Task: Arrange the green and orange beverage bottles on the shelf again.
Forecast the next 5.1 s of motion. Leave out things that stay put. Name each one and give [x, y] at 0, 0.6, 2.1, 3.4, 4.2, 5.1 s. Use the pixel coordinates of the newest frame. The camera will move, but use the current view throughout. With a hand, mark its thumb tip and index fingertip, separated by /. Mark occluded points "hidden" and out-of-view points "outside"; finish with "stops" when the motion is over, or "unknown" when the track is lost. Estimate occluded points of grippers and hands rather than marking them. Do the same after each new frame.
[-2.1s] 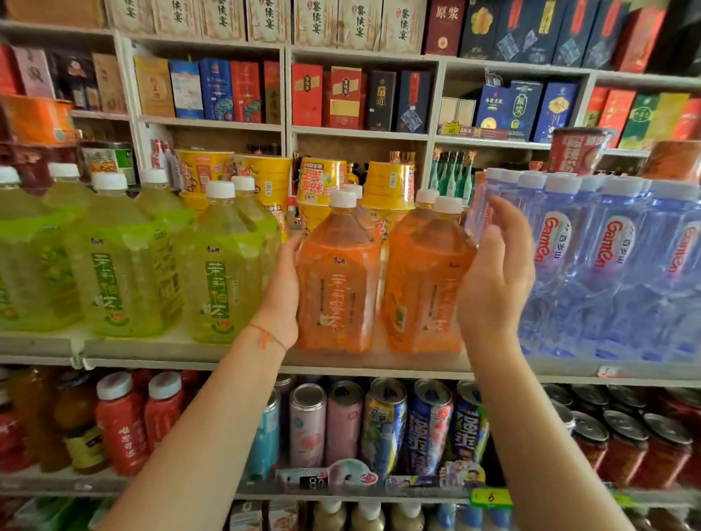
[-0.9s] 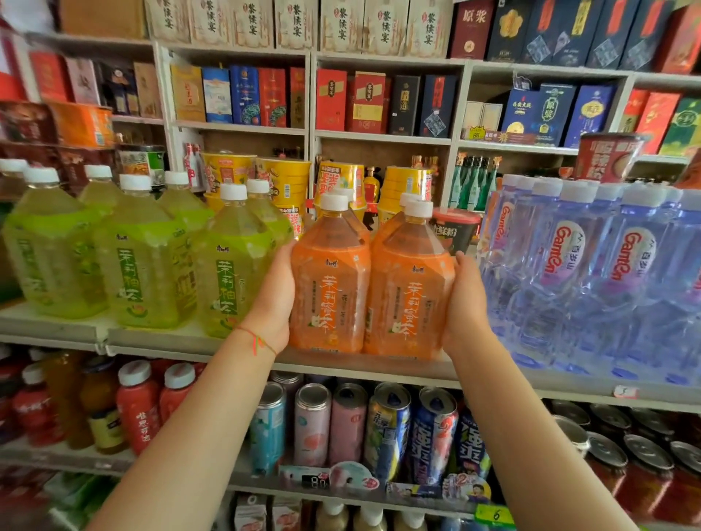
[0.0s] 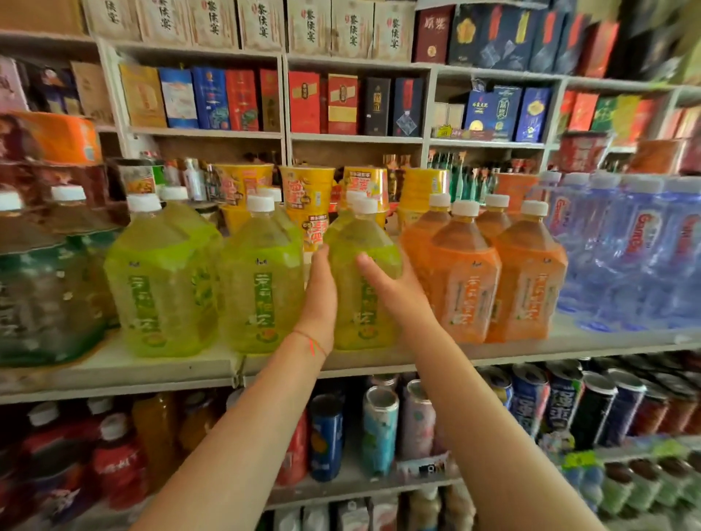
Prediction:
light green tea bottle pair: [364, 282] [377, 287] [387, 287] stops
light green tea bottle pair: [261, 285] [261, 285] [277, 289] [308, 291] [299, 290] [299, 290]
light green tea bottle pair: [157, 287] [157, 287] [157, 287] [157, 287] [167, 286] [196, 293]
left hand: [330, 244]/[362, 247] [347, 246]/[382, 248] [229, 237]/[262, 239] [278, 233]/[314, 251] [101, 230]/[155, 240] [158, 245]/[209, 250]
right hand: [347, 248]/[380, 235] [388, 281]/[405, 232] [248, 262]/[312, 228] [364, 257]/[371, 226] [115, 287]/[210, 232] [170, 260]/[222, 229]

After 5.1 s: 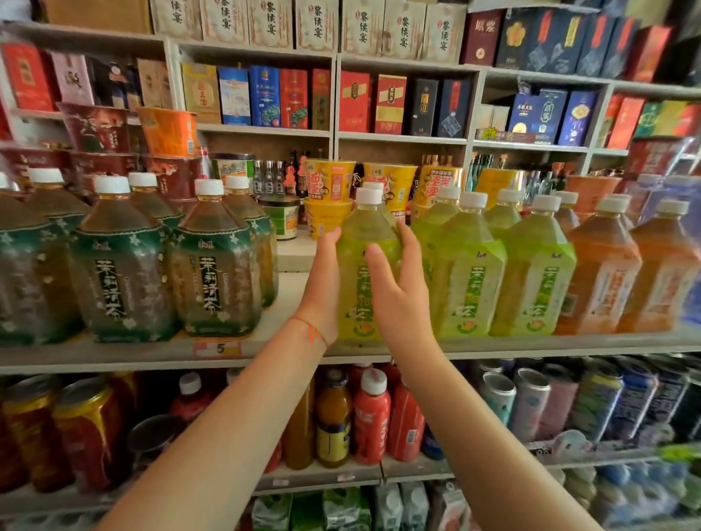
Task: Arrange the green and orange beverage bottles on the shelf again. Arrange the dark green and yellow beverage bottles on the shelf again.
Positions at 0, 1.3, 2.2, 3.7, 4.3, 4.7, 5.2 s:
light green tea bottle pair: [367, 276] [394, 275] stops
dark green tea bottle pair: [216, 268] [216, 268] [254, 268] [331, 274] stops
dark green tea bottle pair: [123, 272] [123, 272] [123, 272] [123, 272] [141, 271] [201, 274] [210, 272]
left hand: [341, 230]/[381, 237] [214, 257]/[202, 225] [205, 224]/[240, 230] [165, 251]/[134, 220] [148, 266]/[123, 228] [207, 274]/[190, 234] [182, 213]/[221, 229]
right hand: [373, 243]/[401, 217] [268, 261]/[285, 227] [232, 248]/[271, 237] [220, 267]/[226, 223] [96, 243]/[179, 224] [173, 246]/[239, 221] [150, 246]/[168, 198]

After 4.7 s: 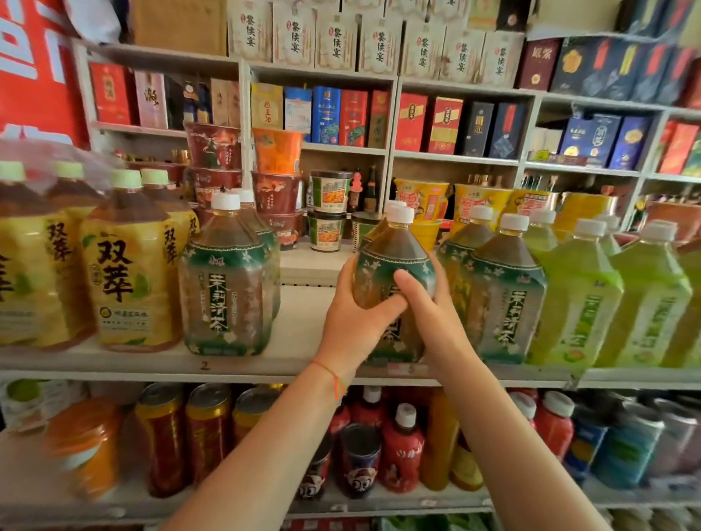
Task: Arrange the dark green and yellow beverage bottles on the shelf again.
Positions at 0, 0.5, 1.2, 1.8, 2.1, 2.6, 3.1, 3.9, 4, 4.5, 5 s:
dark green tea bottle pair: [393, 293] [396, 292] [436, 293] stops
dark green tea bottle pair: [227, 285] [227, 285] [227, 285] [239, 282] [273, 281] [320, 287] [349, 291] [360, 290] stops
yellow tea bottle pair: [134, 272] [134, 272] [134, 272] [134, 272] [134, 272] [134, 272] [134, 272] [148, 269] [151, 266] [210, 271] [263, 280]
left hand: [407, 294]/[377, 254] [374, 235]/[406, 251] [325, 266]/[317, 243] [202, 236]/[218, 242] [241, 234]/[264, 245] [300, 242]/[333, 250] [322, 249]/[353, 252] [84, 227]/[119, 224] [83, 217]/[130, 228] [150, 229]/[203, 246] [213, 237]/[256, 253]
right hand: [388, 267]/[417, 243] [375, 267]/[382, 222] [368, 269]/[377, 230] [213, 275]/[262, 249] [252, 272]/[302, 248] [290, 259]/[310, 198] [321, 269]/[336, 232] [118, 264]/[176, 236] [115, 258]/[174, 235] [180, 254]/[228, 239] [226, 262]/[281, 218]

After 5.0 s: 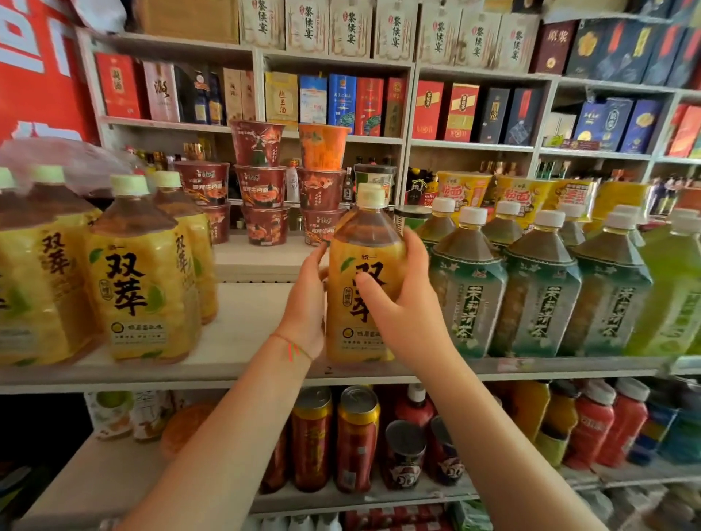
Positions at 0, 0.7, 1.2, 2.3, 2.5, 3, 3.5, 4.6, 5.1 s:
yellow tea bottle pair: [366, 285] [383, 287] [400, 285] stops
yellow tea bottle pair: [140, 279] [140, 279] [140, 279] [236, 282] [263, 284] [299, 283] [313, 281] stops
yellow tea bottle pair: [22, 279] [22, 279] [22, 279] [22, 279] [22, 279] [22, 279] [22, 279] [78, 276] [208, 279]
left hand: [326, 245]/[365, 259] [357, 252]/[386, 257] [157, 261]/[115, 222] [231, 257]/[238, 237] [256, 261]/[266, 241] [301, 257]/[306, 236] [280, 240]/[307, 234] [17, 241]/[56, 216] [182, 247]/[208, 229]
right hand: [359, 271]/[400, 225] [368, 247]/[374, 220] [191, 286]/[229, 244] [226, 273]/[242, 263] [251, 272]/[279, 256] [291, 266]/[296, 216] [304, 268]/[311, 221] outside/[84, 223] [168, 280]/[207, 220]

